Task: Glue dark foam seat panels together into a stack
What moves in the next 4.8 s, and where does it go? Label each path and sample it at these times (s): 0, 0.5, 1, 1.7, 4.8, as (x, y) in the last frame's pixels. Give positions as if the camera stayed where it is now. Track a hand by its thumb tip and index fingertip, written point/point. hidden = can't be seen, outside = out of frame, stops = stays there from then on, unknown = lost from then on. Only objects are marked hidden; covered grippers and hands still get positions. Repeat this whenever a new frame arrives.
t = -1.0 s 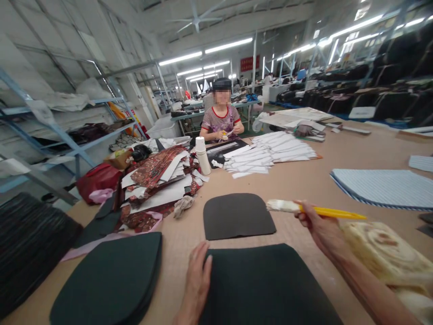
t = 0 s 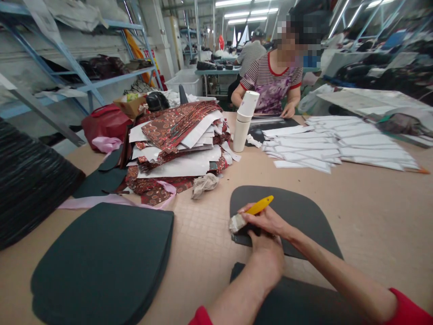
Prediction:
yellow-handled glue brush: (251, 212) (250, 195) (263, 172) (344, 192) hidden
left hand: (278, 246)/(281, 231) (276, 247)/(279, 240) (271, 235)/(275, 227) (262, 233)/(276, 226) unknown
right hand: (244, 215)/(242, 214) (241, 197)/(239, 197) (256, 171)/(258, 178) (336, 187)/(335, 199) unknown

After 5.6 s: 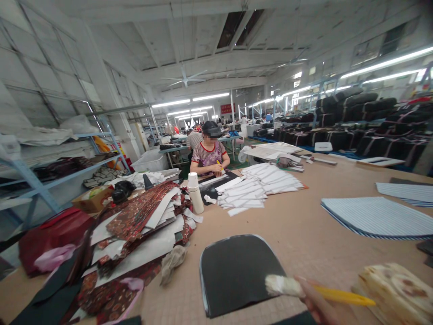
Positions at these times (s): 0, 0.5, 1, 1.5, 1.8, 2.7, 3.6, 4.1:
yellow-handled glue brush: (315, 292) (256, 278) (220, 294) (245, 287) (301, 270) (313, 278) (229, 232) (247, 228)
right hand: (298, 277)/(296, 287) (248, 279)/(246, 274) (210, 294)/(218, 304) (232, 289)/(239, 296) (291, 268)/(305, 284) (302, 276)/(298, 274) (225, 233)/(223, 231) (243, 228)/(242, 227)

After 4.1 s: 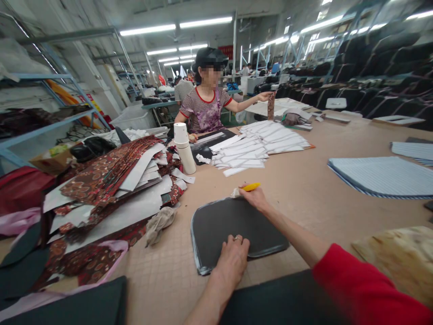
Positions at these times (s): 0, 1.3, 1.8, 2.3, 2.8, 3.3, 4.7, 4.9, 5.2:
yellow-handled glue brush: (245, 190) outside hidden hidden hidden hidden outside outside outside
dark grey foam seat panel: (238, 233) hidden hidden hidden outside hidden outside outside outside

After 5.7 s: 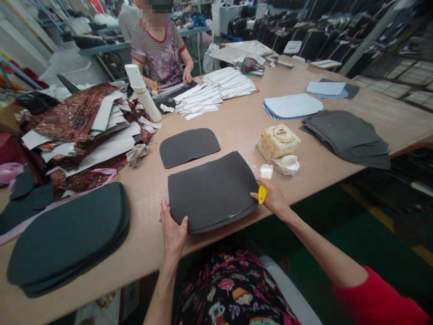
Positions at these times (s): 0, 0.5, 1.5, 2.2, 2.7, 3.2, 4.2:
yellow-handled glue brush: (264, 184) (263, 183) (262, 179) (233, 177) (257, 180) stops
dark grey foam seat panel: (212, 191) (209, 192) (209, 193) (208, 196) (213, 186) (218, 178) (218, 180)
left hand: (187, 215)/(161, 199) (217, 213)/(222, 203) (214, 211)/(222, 202) (211, 214)/(221, 205) (226, 161)/(228, 156) (227, 155)/(228, 158) (227, 157)/(228, 161)
right hand: (250, 193)/(253, 180) (250, 191)/(252, 179) (254, 187)/(253, 177) (227, 183)/(224, 179) (248, 183)/(247, 176) (248, 184)/(245, 177) (248, 187)/(244, 179)

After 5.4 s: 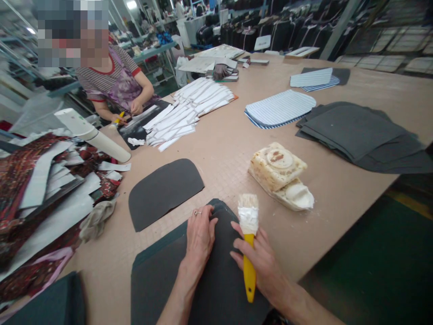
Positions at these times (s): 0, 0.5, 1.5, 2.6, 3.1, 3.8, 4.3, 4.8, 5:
yellow-handled glue brush: (249, 246) (234, 241) (233, 246) (237, 245) (238, 241) (233, 243) (231, 243) (180, 276) (184, 265)
dark grey foam seat panel: (200, 284) (201, 316) outside (193, 300) (193, 295) (189, 310) (190, 313) (191, 307) (191, 307)
left hand: (212, 220)/(214, 212) (212, 256)/(208, 239) (132, 306)/(125, 296) outside/(131, 313) (125, 319)/(130, 302) (123, 319)/(128, 299) (131, 313)/(136, 274) (132, 309)/(150, 273) (131, 310)/(150, 273)
right hand: (237, 248)/(233, 246) (227, 251)/(223, 243) (223, 259)/(222, 248) (230, 261)/(231, 245) (232, 257)/(230, 241) (226, 258)/(223, 243) (224, 254)/(220, 245) (176, 280)/(168, 285) (178, 271)/(174, 272)

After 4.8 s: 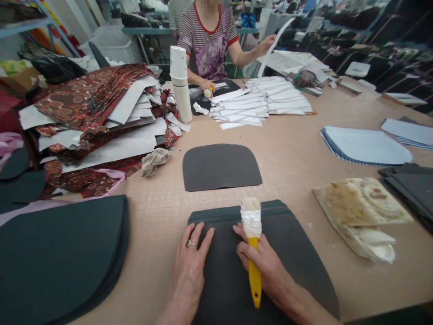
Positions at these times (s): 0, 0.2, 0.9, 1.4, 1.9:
yellow-handled glue brush: (253, 248) (254, 240) (289, 229) stops
left hand: (190, 250)/(211, 230) (189, 251)/(211, 230) (224, 246)/(239, 226) (247, 247)/(242, 222) (208, 249)/(205, 226)
right hand: (246, 250)/(238, 250) (245, 243)/(240, 241) (276, 232)/(272, 227) stops

